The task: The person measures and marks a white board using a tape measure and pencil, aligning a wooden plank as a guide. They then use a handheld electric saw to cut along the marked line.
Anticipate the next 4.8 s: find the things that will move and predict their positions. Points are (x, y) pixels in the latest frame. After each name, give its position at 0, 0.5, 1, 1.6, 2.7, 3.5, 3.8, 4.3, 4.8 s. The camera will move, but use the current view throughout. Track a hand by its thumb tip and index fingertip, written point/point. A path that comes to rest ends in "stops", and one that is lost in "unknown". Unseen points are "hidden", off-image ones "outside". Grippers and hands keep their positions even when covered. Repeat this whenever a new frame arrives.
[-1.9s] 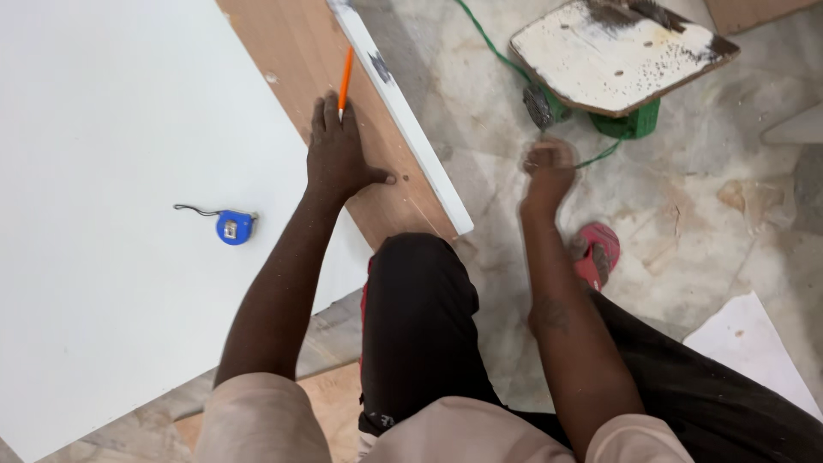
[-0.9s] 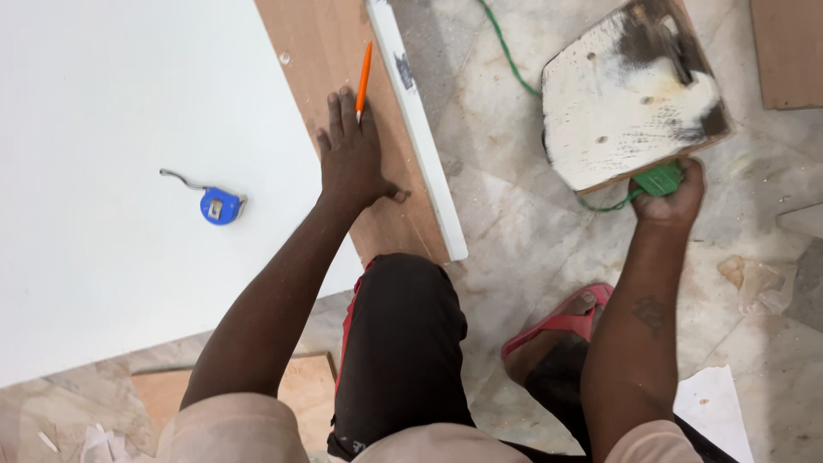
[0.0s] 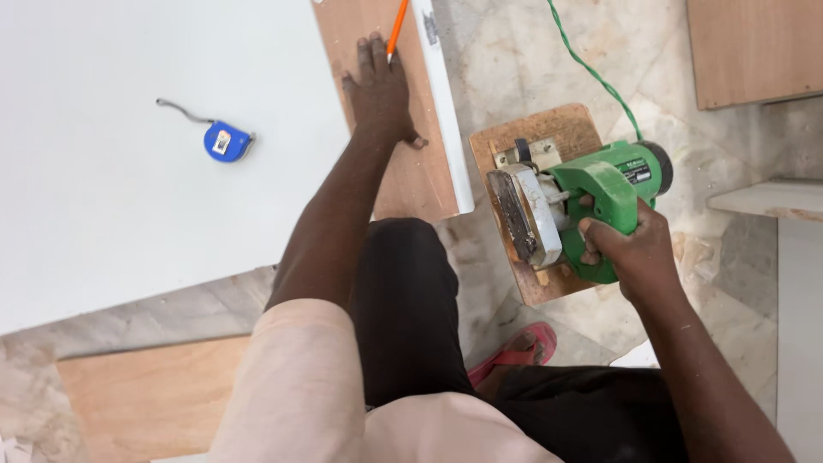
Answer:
green handheld electric saw: (572, 206) (557, 235) (529, 265) (530, 260) (575, 230) (593, 147) (594, 155) (576, 138) (575, 142)
orange pencil: (397, 28) (390, 44) (410, 66) stops
left hand: (419, 147)/(388, 50) (418, 145)/(386, 60) (422, 157)/(391, 85) (427, 171)/(393, 85) (427, 171)/(394, 85) (432, 180)/(396, 91) stops
right hand: (586, 226)/(585, 206) (562, 258)/(561, 237) (534, 282)/(540, 268) (534, 285)/(534, 262) (602, 222)/(596, 211) (614, 174)/(613, 174) (597, 194)/(597, 188) (553, 185)/(548, 180) (512, 237)/(509, 244)

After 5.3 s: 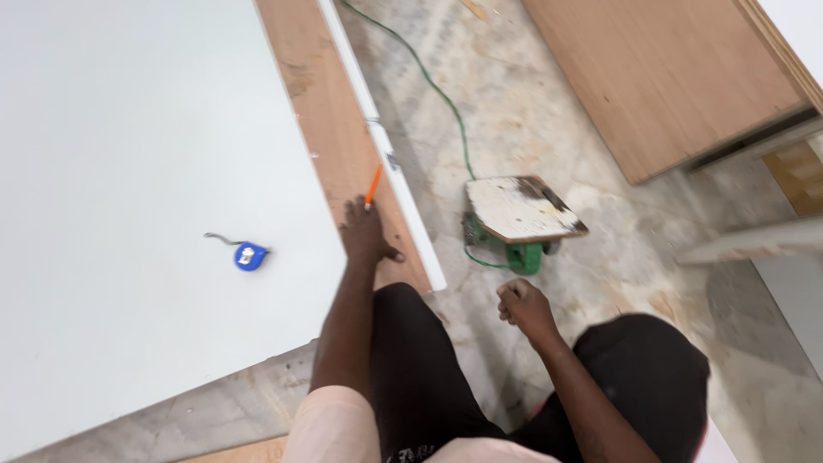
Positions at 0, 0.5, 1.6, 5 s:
orange pencil: (373, 186) (361, 198) (363, 198) hidden
left hand: (402, 264)/(369, 201) (403, 261)/(358, 209) (404, 259)/(360, 214) outside
right hand: (500, 289)/(501, 295) (516, 260)/(461, 247) (394, 404)/(391, 415) (316, 354)/(302, 322)

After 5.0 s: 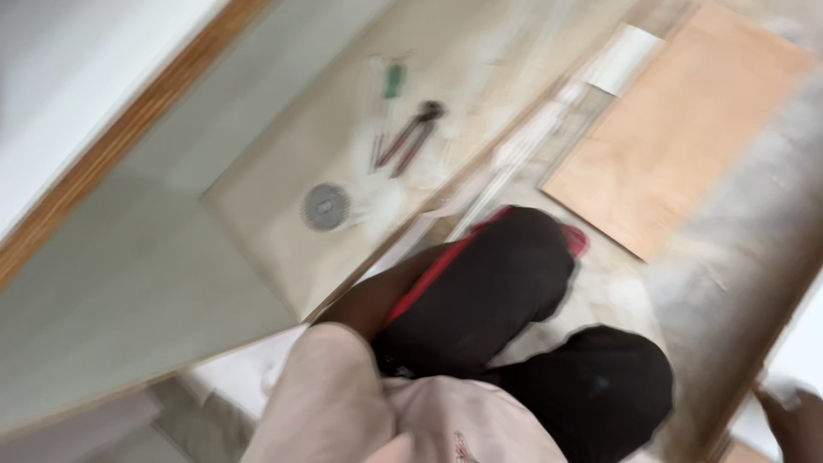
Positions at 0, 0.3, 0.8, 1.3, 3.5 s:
left hand: (456, 266)/(454, 269) (537, 231)/(526, 231) (822, 185)/outside outside outside
right hand: (738, 365)/(786, 389) (767, 338)/(809, 336) outside outside outside

